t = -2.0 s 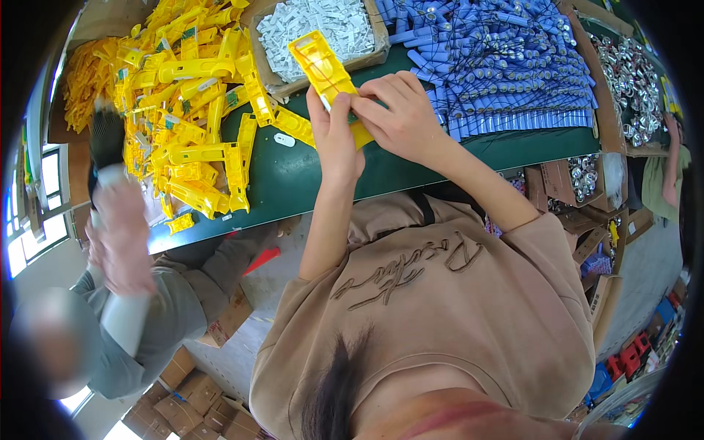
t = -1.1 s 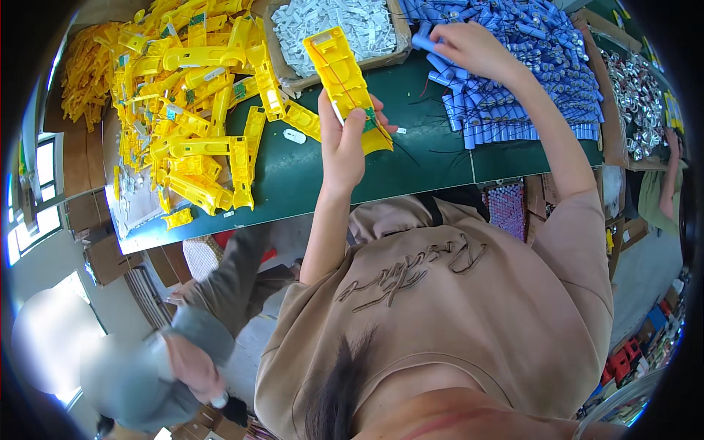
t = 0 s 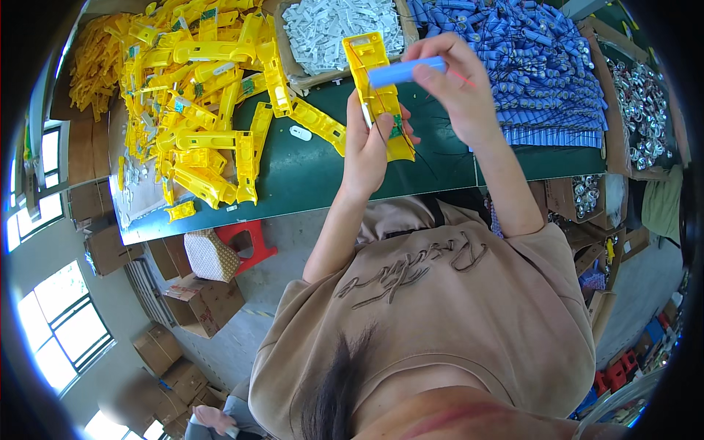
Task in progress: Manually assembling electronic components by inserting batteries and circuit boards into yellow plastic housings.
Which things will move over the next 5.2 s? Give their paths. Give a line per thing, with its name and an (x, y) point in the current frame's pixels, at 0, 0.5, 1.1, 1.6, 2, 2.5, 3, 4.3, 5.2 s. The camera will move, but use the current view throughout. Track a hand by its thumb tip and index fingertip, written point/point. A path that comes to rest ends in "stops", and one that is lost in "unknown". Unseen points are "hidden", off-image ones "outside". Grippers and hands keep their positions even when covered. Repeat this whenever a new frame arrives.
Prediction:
yellow housing with circuit board and wires: (377, 92) (359, 88) (365, 86) (372, 93) (368, 94) (364, 92) (310, 109) (313, 108) (363, 106)
blue cylindrical battery: (406, 71) (395, 96) (386, 89) (382, 80) (375, 83) (367, 79) (301, 96) (311, 100) (365, 99)
small white plastic clip: hidden hidden hidden hidden hidden hidden hidden (369, 29) (377, 50)
left hand: (388, 116)/(378, 85) (372, 111)/(354, 80) (378, 112)/(359, 75) (382, 114)/(372, 85) (379, 112)/(369, 84) (378, 109)/(366, 85) (316, 119)/(306, 99) (327, 128)/(316, 103) (375, 132)/(361, 100)
right hand: (417, 73)/(415, 53) (408, 103)/(386, 67) (396, 97)/(385, 58) (390, 87)/(382, 50) (380, 90)/(373, 58) (372, 93)/(366, 52) (411, 40)/(403, 27) (378, 38)/(356, 20) (390, 48)/(392, 40)

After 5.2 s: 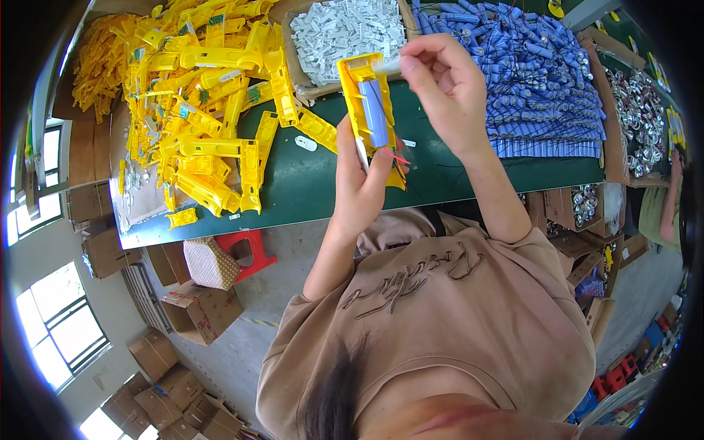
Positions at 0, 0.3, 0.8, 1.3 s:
yellow housing with circuit board and wires: (372, 119) (379, 119) (383, 122) (435, 9)
blue cylindrical battery: (374, 112) (382, 114) (384, 109) outside
small white plastic clip: (388, 65) (375, 63) (377, 66) outside
left hand: (383, 145)/(369, 112) (388, 146)/(375, 112) (387, 144)/(385, 116) (391, 76)/(353, 34)
right hand: (401, 63)/(403, 55) (387, 62)/(391, 54) (389, 68)/(368, 50) outside

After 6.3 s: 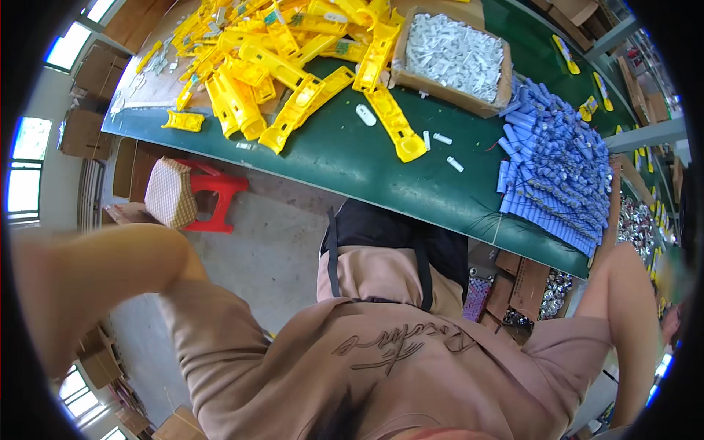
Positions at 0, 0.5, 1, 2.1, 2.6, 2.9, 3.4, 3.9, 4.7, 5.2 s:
yellow plastic shell: (395, 123) (395, 123) (389, 113) (369, 101) (340, 89) (195, 88) (193, 80) hidden hidden hidden
yellow plastic shell: (375, 57) (362, 67) (337, 108) (341, 112) (319, 129) (184, 99) (187, 84) hidden hidden hidden
short yellow plastic cover: (184, 121) (184, 121) (184, 121) (184, 121) (184, 121) (184, 121) (184, 121) (186, 138) hidden hidden
long yellow plastic shell: (275, 64) (275, 64) (275, 64) (275, 64) (275, 64) (275, 64) (286, 81) (294, 61) (305, 100) hidden
left hand: (163, 233)/(166, 202) (361, 95)/(343, 88) (336, 140)/(319, 127) (321, 138)/(312, 103) (303, 144)/(279, 112) (202, 109)/(180, 106) (195, 89)/(171, 91) (217, 134)/(202, 128) (272, 115)/(278, 92) (190, 69)/(174, 67)

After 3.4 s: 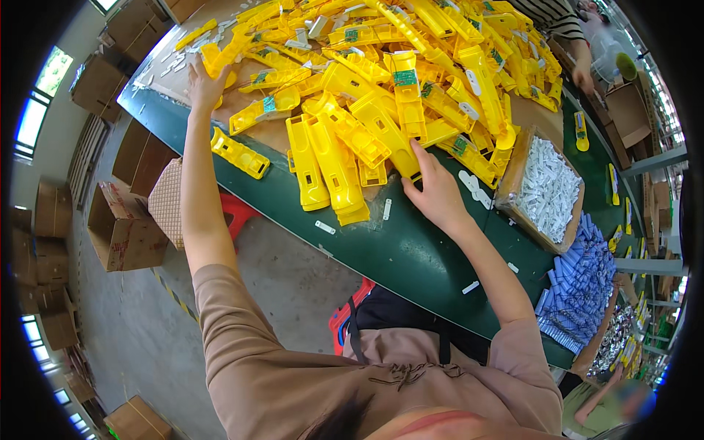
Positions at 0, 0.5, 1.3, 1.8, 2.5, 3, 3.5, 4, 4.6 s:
short yellow plastic cover: (240, 154) (232, 175) hidden hidden hidden hidden hidden hidden hidden
long yellow plastic shell: (387, 134) (433, 133) (454, 212) hidden hidden hidden hidden hidden hidden
bunch of yellow plastic shells: (328, 163) (328, 163) (328, 163) (328, 163) (305, 211) (336, 198) (346, 207) (319, 241) (324, 188)
left hand: (226, 71)/(191, 59) (247, 154)/(224, 134) (421, 222)/(426, 183) (243, 42)/(219, 27) (306, 187)/(292, 175) (335, 171)/(314, 158) (345, 176)/(326, 166) (306, 215)/(298, 199) (313, 156)/(306, 138)
right hand: (405, 181)/(414, 142) (477, 165)/(467, 141) (530, 184)/(485, 191) (329, 208)/(345, 152) (315, 237)/(326, 196) (373, 206)/(371, 191) (361, 210)/(368, 179) (333, 247)/(333, 214) (339, 198)/(342, 157)

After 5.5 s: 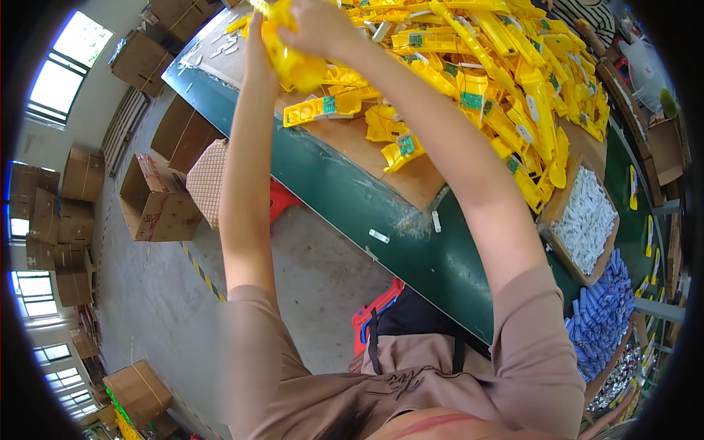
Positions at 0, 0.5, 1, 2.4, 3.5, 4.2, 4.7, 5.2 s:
bunch of yellow plastic shells: (290, 46) (306, 29) hidden hidden hidden hidden hidden hidden
yellow flashlight shell with slot: hidden hidden hidden (520, 117) (598, 261) (603, 262) (602, 190) (559, 177)
long yellow plastic shell: hidden hidden hidden hidden (513, 113) (522, 118) (528, 154) hidden
left hand: (243, 27)/(265, 23) (287, 30)/(282, 25) (397, 191)/(405, 168) (349, 23)/(330, 12) (499, 173)/(527, 178) (554, 148)/(555, 145) (613, 122)/(607, 130) (542, 137)/(532, 125)
right hand: (271, 36)/(278, 21) (472, 166)/(464, 153) (468, 173)/(462, 157) (536, 169)/(546, 168) (629, 264)/(624, 264) (634, 266)/(629, 262) (638, 154)/(626, 150) (592, 141)/(581, 134)

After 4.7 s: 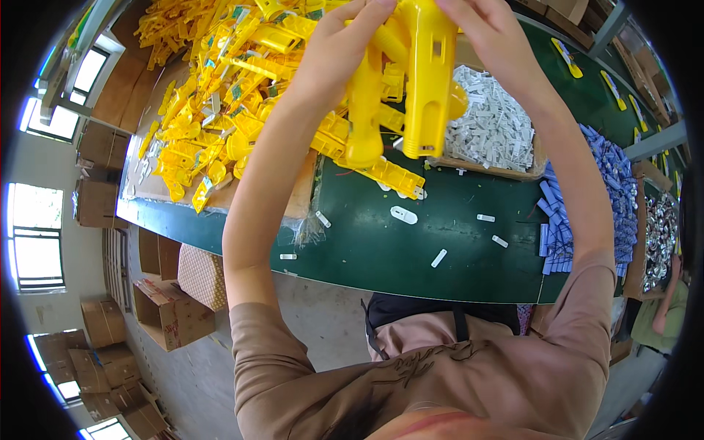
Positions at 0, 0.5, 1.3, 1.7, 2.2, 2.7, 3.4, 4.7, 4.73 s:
yellow flashlight shell with slot: (429, 75) (398, 99) (503, 139) (438, 162) (235, 126) hidden hidden hidden hidden
narrow yellow plastic shell: hidden hidden (413, 131) (411, 142) (238, 117) hidden hidden hidden hidden
yellow housing with circuit board and white switch: hidden hidden hidden hidden (349, 156) (371, 141) (428, 179) (547, 312) (550, 316)
white wired LED module: hidden (368, 216) (368, 216) (368, 216) (368, 216) (368, 216) (431, 257) (582, 255) (578, 257)
left hand: (375, 3)/(396, 14) (364, 77)/(360, 72) (423, 162)/(413, 126) (403, 164)/(398, 135) (228, 123)/(232, 118) (236, 95)/(213, 77) (398, 183)/(426, 153) (490, 249)/(491, 217) (498, 249)/(503, 223)
right hand: outside/(427, 10) (398, 38)/(394, 42) (534, 100)/(524, 100) (476, 108)/(464, 109) (394, 108)/(380, 103) (375, 171)/(385, 135) (453, 238)/(459, 187) (593, 281)/(598, 264) (590, 280)/(595, 263)

